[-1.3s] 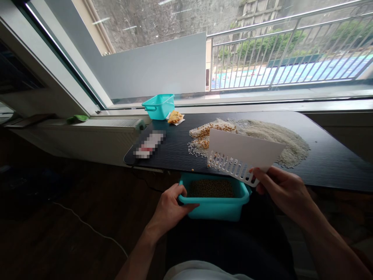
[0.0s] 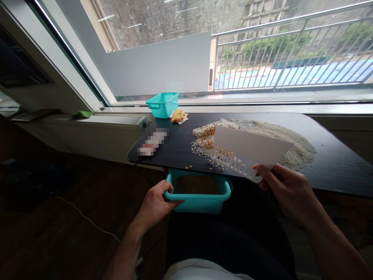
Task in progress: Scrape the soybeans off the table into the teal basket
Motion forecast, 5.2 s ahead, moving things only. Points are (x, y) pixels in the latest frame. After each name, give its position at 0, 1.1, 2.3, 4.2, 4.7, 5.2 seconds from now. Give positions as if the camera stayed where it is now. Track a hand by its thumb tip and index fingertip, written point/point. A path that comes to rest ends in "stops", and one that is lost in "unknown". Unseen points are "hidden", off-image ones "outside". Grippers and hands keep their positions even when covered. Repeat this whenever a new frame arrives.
teal plastic basket: (198, 192) (197, 192) (198, 192) (197, 194) (203, 193) (211, 196)
white slotted plastic scraper: (249, 152) (260, 160) (257, 159) (202, 167) (240, 159) (280, 151)
yellow soybeans: (209, 139) (219, 139) stops
left hand: (179, 197)/(169, 199) (178, 197)/(168, 198) (179, 197)/(168, 198) (177, 199)/(166, 198) (182, 202)/(172, 203) (189, 202)/(180, 203)
right hand: (255, 165)/(255, 175) (264, 173)/(265, 185) (263, 173)/(264, 185) (217, 172)/(220, 182) unknown

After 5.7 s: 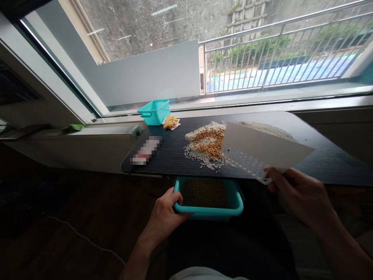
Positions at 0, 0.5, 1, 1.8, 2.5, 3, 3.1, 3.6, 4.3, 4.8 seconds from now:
teal plastic basket: (208, 198) (207, 198) (206, 199) (212, 200) (213, 198) stops
white slotted plastic scraper: (262, 151) (241, 160) (272, 153) (261, 151) (268, 157) (268, 166) (268, 164) (260, 153) (259, 157) (261, 157)
left hand: (185, 208)/(176, 210) (186, 209)/(176, 211) (185, 208)/(176, 212) (190, 207)/(182, 209) (191, 207)/(183, 209) (193, 207)/(184, 209) stops
right hand: (262, 169)/(261, 178) (247, 176)/(247, 185) (276, 168)/(276, 179) (265, 167)/(265, 176) (274, 176)/(273, 184) (273, 190)/(271, 194) (269, 189)/(267, 192) (265, 170)/(266, 178) (266, 174)/(267, 181) (265, 174)/(266, 181)

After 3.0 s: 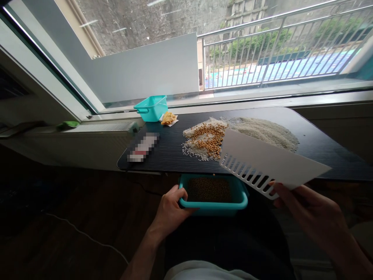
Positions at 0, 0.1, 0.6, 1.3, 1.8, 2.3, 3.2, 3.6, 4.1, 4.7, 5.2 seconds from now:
white slotted plastic scraper: (267, 162) (267, 160) (260, 148) (258, 152) (260, 152) (257, 156) (269, 160) (243, 159) (256, 150) (245, 150) (244, 151)
yellow soybeans: (210, 141) (210, 141) (210, 141) (208, 141) (209, 141) (209, 140) (209, 140) (209, 140) (207, 141) (202, 139) (201, 139)
right hand: (271, 185)/(269, 190) (268, 184)/(266, 188) (264, 165)/(264, 173) (265, 169)/(266, 176) (264, 170)/(265, 177) (262, 173)/(263, 179) (277, 180)/(276, 184) (251, 176)/(250, 183) (262, 169)/(262, 175) (252, 164)/(256, 174) (251, 165)/(254, 175)

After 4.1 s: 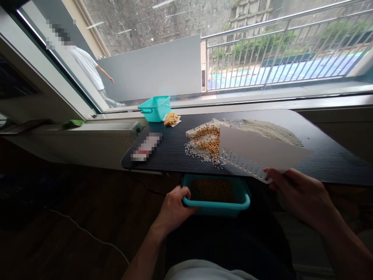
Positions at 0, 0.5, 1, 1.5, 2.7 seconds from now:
white slotted plastic scraper: (259, 152) (248, 152) (247, 152) (245, 156) hidden
yellow soybeans: (210, 142) (205, 140) (204, 140) (203, 137) (203, 137)
right hand: (265, 171)/(265, 178) (255, 165)/(258, 176) (254, 167)/(257, 177) (251, 169)/(256, 180) unknown

